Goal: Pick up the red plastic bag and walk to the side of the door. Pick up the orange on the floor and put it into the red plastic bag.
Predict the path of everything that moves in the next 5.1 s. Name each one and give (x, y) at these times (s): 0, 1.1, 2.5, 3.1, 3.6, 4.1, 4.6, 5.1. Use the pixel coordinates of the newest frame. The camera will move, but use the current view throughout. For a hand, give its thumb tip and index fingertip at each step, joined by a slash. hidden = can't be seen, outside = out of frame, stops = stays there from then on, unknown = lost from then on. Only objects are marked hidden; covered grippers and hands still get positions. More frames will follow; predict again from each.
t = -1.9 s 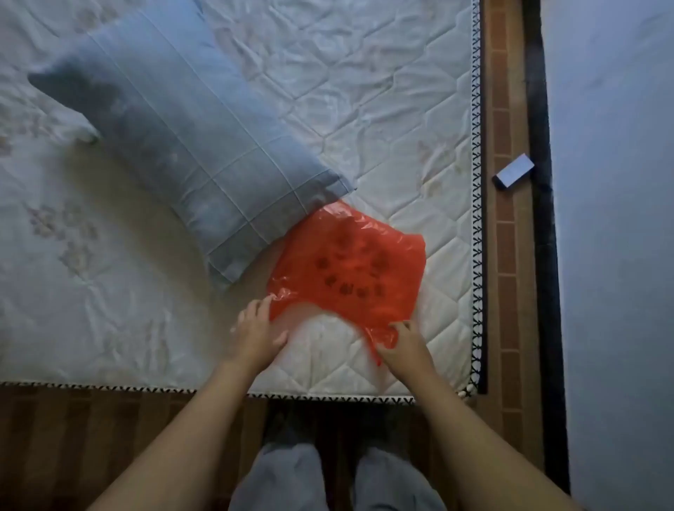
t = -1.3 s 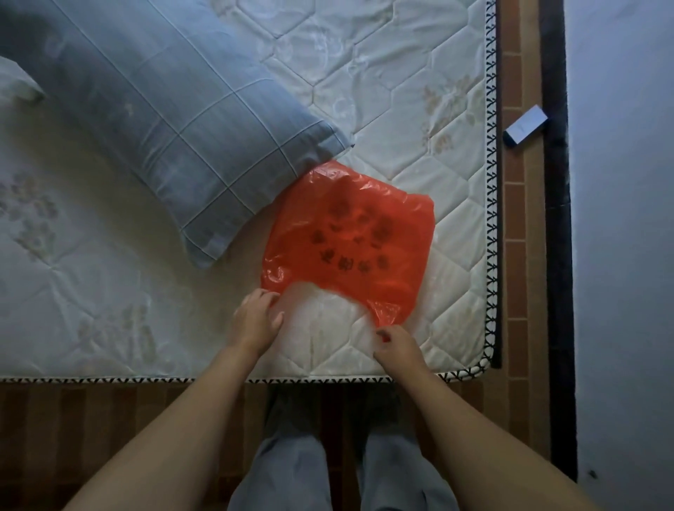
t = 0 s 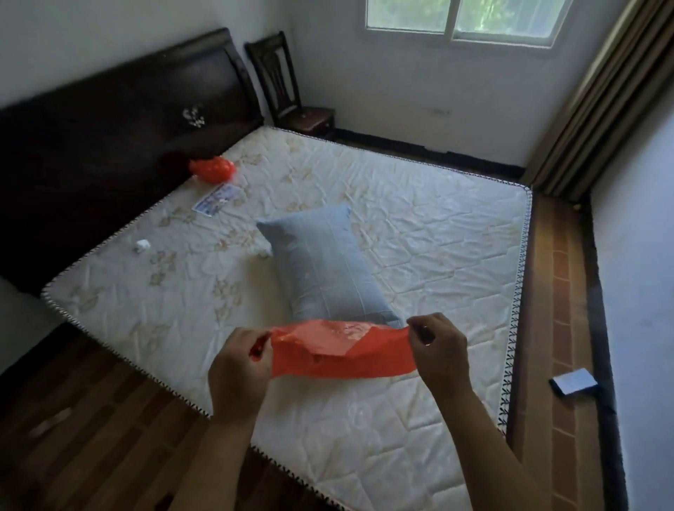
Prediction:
red plastic bag: (339, 350) outside hidden hidden hidden hidden hidden hidden
left hand: (266, 342)/(269, 333) outside unknown
right hand: (413, 331)/(409, 325) outside unknown

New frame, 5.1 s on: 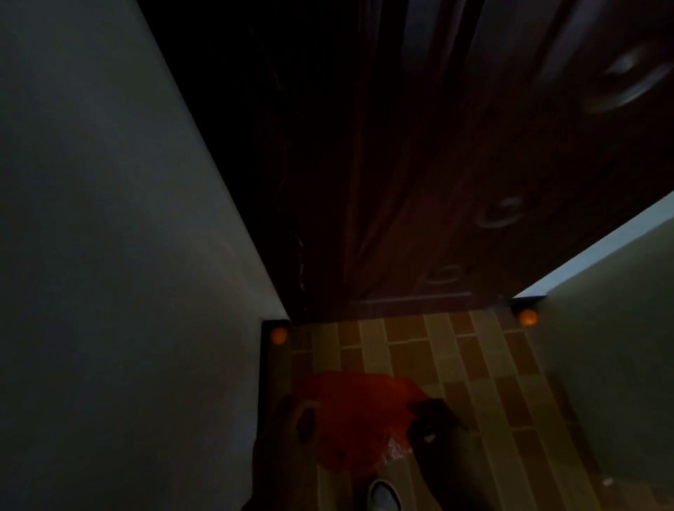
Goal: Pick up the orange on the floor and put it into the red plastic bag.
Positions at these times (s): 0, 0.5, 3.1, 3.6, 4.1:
red plastic bag: (358, 416) (349, 390) (357, 391) (360, 402) (363, 413)
left hand: (315, 426)/(324, 409) (324, 388)/(326, 377) (338, 402)/(339, 397) unknown
right hand: (415, 427)/(404, 409) (391, 398)/(386, 391) (384, 413)/(386, 406) unknown

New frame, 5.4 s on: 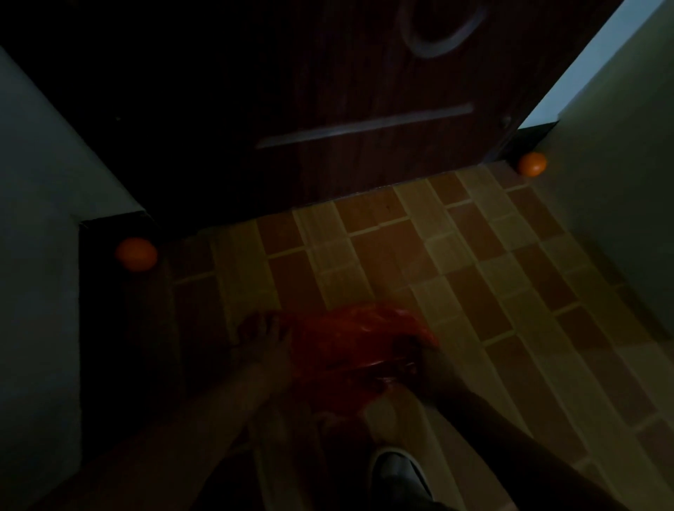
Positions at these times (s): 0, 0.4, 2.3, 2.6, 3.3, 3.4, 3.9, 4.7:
red plastic bag: (342, 353) (338, 342) hidden (321, 344) (322, 348) (327, 346) (355, 284) (398, 267)
orange: (137, 254) (137, 254) hidden (312, 323) (299, 339) (299, 339) (327, 315) (366, 269)
left hand: (299, 366)/(290, 326) (319, 359)/(326, 331) unknown
right hand: (393, 368)/(392, 348) (360, 356)/(348, 323) unknown

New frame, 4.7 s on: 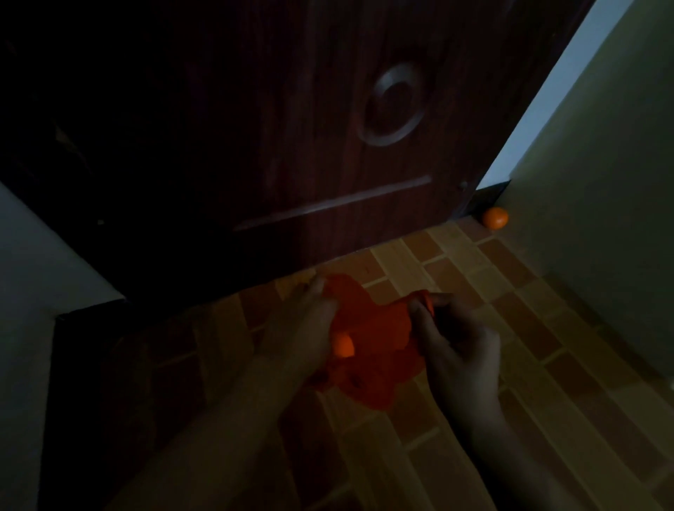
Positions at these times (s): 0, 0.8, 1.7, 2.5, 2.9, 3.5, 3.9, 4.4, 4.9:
red plastic bag: (371, 342) (527, 306) (598, 275) (637, 197) (592, 245) (557, 260) (587, 272) (599, 266) (547, 297)
orange: (341, 345) (515, 336) hidden (607, 213) (568, 247) (560, 265) (565, 269) (578, 285) (545, 307)
left hand: (338, 317)/(346, 288) (451, 225)/(463, 217) (522, 225)/(541, 211) (597, 177)/(605, 170) (551, 227)/(552, 217) (540, 253)/(543, 248) (573, 247)/(579, 249) (583, 228)/(614, 221) (514, 302)/(532, 273)
right hand: (417, 304)/(407, 309) (618, 266)/(601, 282) outside unknown

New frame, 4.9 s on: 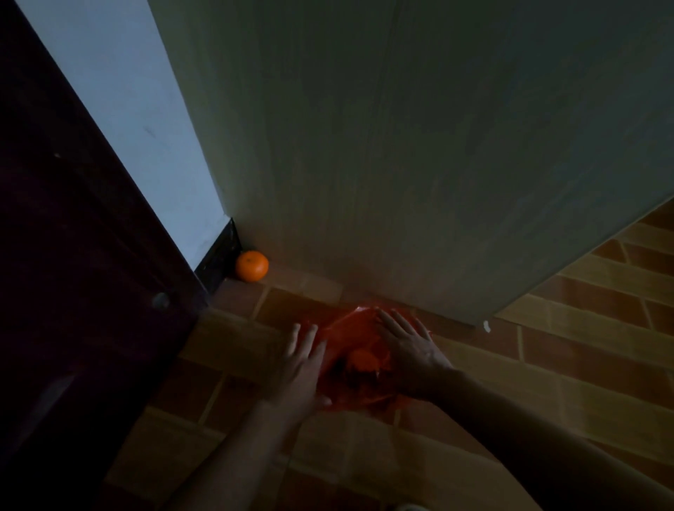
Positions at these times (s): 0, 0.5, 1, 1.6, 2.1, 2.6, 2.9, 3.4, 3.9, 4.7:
red plastic bag: (356, 358) (351, 364) (340, 370) (316, 376) (322, 368) (326, 365) (328, 362) (329, 357) (328, 359) (338, 369)
orange: (252, 266) (252, 266) (252, 266) (252, 266) (252, 266) (252, 266) (252, 266) (250, 255) (274, 268) (322, 370)
left hand: (330, 398)/(326, 334) (357, 366)/(354, 337) (335, 422)/(326, 406) (298, 396)/(298, 364) (301, 403)/(283, 391) (309, 385)/(305, 377) (298, 325)/(286, 298) (279, 280)/(271, 246) (280, 286)/(283, 254) (292, 369)/(292, 317)
right hand: (370, 379)/(372, 314) (371, 388)/(379, 320) (373, 401)/(371, 332) (324, 413)/(305, 366) (358, 386)/(351, 328) (350, 381)/(347, 327) (361, 368)/(362, 322) (381, 362)/(377, 320) (380, 354)/(378, 317) (379, 359)/(377, 333)

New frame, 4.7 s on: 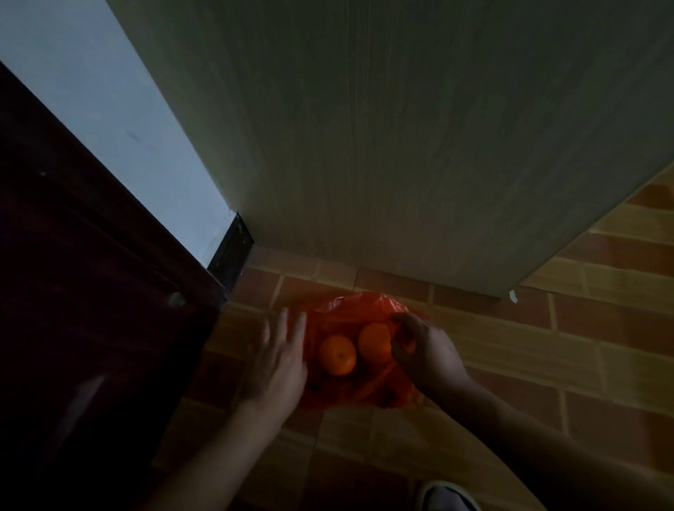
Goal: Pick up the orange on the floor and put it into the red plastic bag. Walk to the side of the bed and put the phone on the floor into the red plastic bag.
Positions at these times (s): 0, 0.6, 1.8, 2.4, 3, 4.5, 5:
red plastic bag: (353, 353) (350, 344) (390, 244) hidden hidden hidden hidden
orange: (376, 343) (372, 346) (392, 289) hidden hidden hidden hidden
orange: (337, 355) (327, 356) (329, 288) hidden hidden hidden hidden
left hand: (308, 356)/(302, 305) (298, 318)/(299, 323) (266, 264)/(261, 236) unknown
right hand: (393, 340)/(390, 314) (378, 332)/(376, 329) (533, 170)/(555, 190) unknown

